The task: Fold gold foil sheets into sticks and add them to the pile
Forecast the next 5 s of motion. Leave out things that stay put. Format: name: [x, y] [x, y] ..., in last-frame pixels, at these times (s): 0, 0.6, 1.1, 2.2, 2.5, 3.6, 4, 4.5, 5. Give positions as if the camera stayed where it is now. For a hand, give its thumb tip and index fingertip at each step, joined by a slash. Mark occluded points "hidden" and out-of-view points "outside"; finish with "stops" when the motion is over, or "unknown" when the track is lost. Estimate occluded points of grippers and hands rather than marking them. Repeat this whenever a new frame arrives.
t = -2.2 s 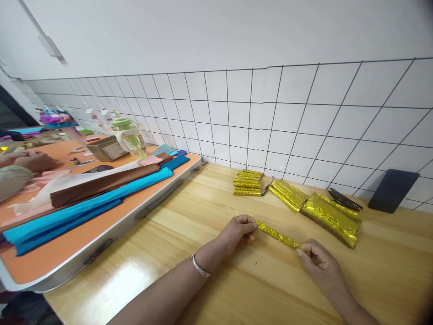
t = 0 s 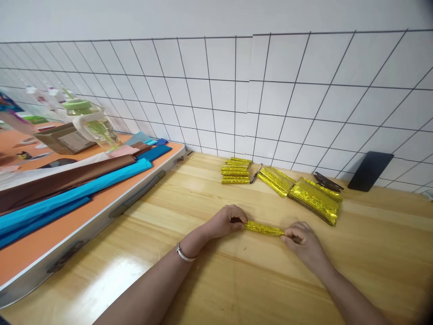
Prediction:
gold foil stick: [265, 229] [270, 212] [272, 220] [270, 233] [271, 234] [272, 243] [270, 242] stops
left hand: [246, 227]/[248, 226] [275, 234]/[273, 231] [254, 214]/[252, 204] [257, 233]/[255, 227] [256, 232]/[251, 227] [266, 249]/[263, 252] [268, 251]/[266, 236] [267, 248]/[268, 234] [264, 243]/[266, 230]
right hand: [284, 236]/[286, 241] [292, 230]/[292, 238] [291, 236]/[291, 241] [289, 241]/[289, 245] [290, 241]/[290, 245] [281, 248]/[281, 253] stops

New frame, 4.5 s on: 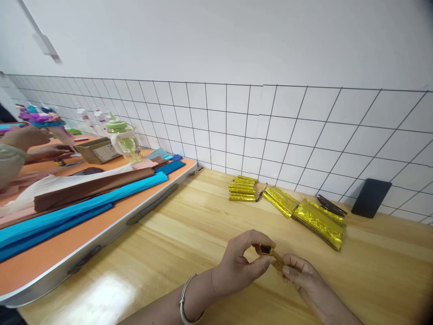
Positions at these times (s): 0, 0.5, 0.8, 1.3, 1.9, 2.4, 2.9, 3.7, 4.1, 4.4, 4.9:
gold foil stick: [274, 257] [274, 256] [273, 254] [272, 252] [270, 246] [271, 243] [270, 243] [271, 250] [271, 250] [271, 251] [275, 259]
left hand: [273, 260]/[274, 247] [271, 255]/[272, 244] [270, 254]/[272, 242] [270, 256]/[268, 240] [259, 235]/[249, 228] [255, 230]/[252, 233] [254, 239]/[250, 238] [264, 260]/[273, 240] [266, 267]/[275, 244] [264, 263]/[274, 243] [270, 265]/[270, 260]
right hand: [284, 266]/[284, 273] [285, 266]/[284, 271] [285, 266]/[283, 270] [284, 266]/[284, 271] [288, 260]/[289, 263] [291, 256]/[292, 263] [290, 254]/[290, 258] [287, 257]/[289, 263] [286, 258]/[287, 263] [288, 258]/[289, 263] [292, 258]/[290, 262]

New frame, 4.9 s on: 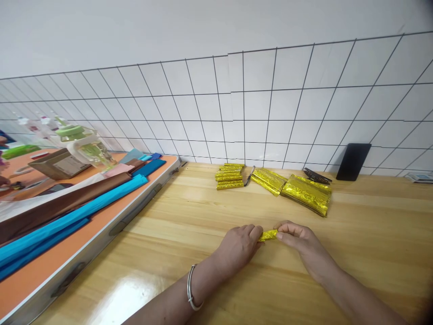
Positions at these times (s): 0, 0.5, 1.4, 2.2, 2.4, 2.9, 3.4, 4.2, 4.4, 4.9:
gold foil stick: [263, 237] [263, 238] [263, 241] [259, 236] [260, 238] [255, 248] [266, 215] stops
left hand: [260, 243]/[260, 238] [267, 249]/[260, 241] [262, 248]/[258, 243] [260, 240]/[263, 242] [261, 243]/[258, 250] [260, 237]/[263, 255] [245, 215]/[244, 215] stops
right hand: [278, 233]/[277, 237] [274, 235]/[273, 239] [271, 237]/[268, 241] [275, 231]/[269, 233] [274, 232]/[270, 236] [274, 233]/[272, 242] [287, 221]/[284, 215] [284, 224]/[281, 218] stops

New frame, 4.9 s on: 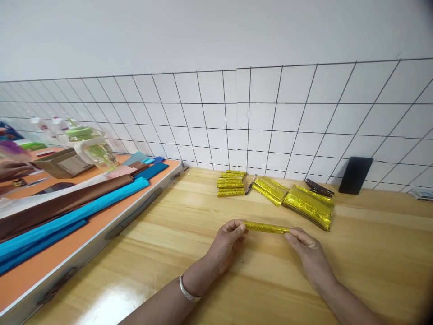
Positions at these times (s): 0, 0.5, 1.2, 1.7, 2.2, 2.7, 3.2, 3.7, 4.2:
gold foil stick: [267, 227] [264, 231] [263, 239] [265, 240] [265, 240] [264, 239] stops
left hand: [245, 227]/[245, 228] [244, 224]/[245, 228] [246, 239]/[249, 229] [247, 240]/[252, 230] [247, 238]/[251, 233] [247, 239]/[251, 231] [246, 239]/[247, 227] [246, 237]/[246, 233] [258, 242]/[253, 231]
right hand: [287, 237]/[283, 234] [287, 236]/[282, 235] [283, 240]/[289, 247] [280, 251]/[277, 237] [280, 247]/[276, 241] [281, 246]/[276, 238] [282, 248]/[278, 233] [283, 246]/[278, 239] [277, 246]/[274, 240]

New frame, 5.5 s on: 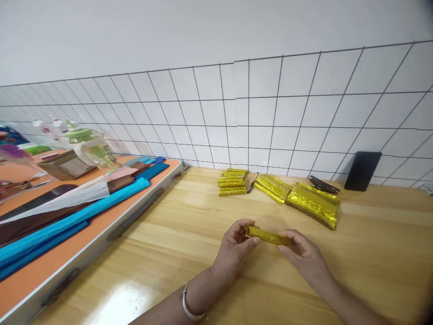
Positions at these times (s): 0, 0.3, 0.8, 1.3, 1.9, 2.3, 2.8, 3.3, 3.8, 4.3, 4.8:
gold foil stick: [269, 237] [268, 244] [268, 253] [270, 257] [272, 255] [270, 255] [263, 244] [231, 181] [233, 177] stops
left hand: [259, 239]/[254, 224] [265, 251]/[261, 235] [269, 260]/[268, 246] [273, 266]/[273, 253] [276, 267]/[274, 247] [276, 264]/[276, 252] [271, 257]/[269, 240] [224, 193]/[226, 186] [227, 180]/[227, 176] unknown
right hand: [281, 246]/[278, 236] [274, 257]/[269, 245] [271, 263]/[265, 255] [269, 263]/[265, 258] [266, 264]/[263, 257] [265, 267]/[259, 253] [270, 270]/[263, 245] [272, 266]/[266, 250] stops

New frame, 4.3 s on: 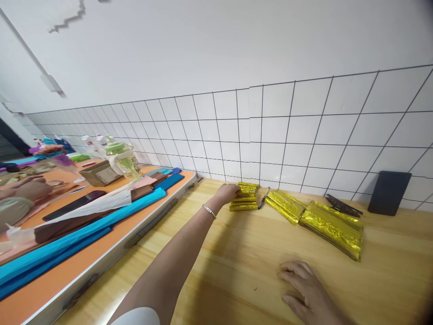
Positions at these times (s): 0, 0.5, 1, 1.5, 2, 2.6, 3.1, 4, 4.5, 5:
right hand: [286, 298]/[278, 279] [287, 298]/[278, 280] [287, 296]/[278, 280] [286, 295]/[279, 280] [289, 294]/[282, 285] [305, 266]/[299, 259] [303, 269]/[294, 257] [304, 270]/[293, 257] [303, 269]/[293, 258] [303, 267]/[292, 253]

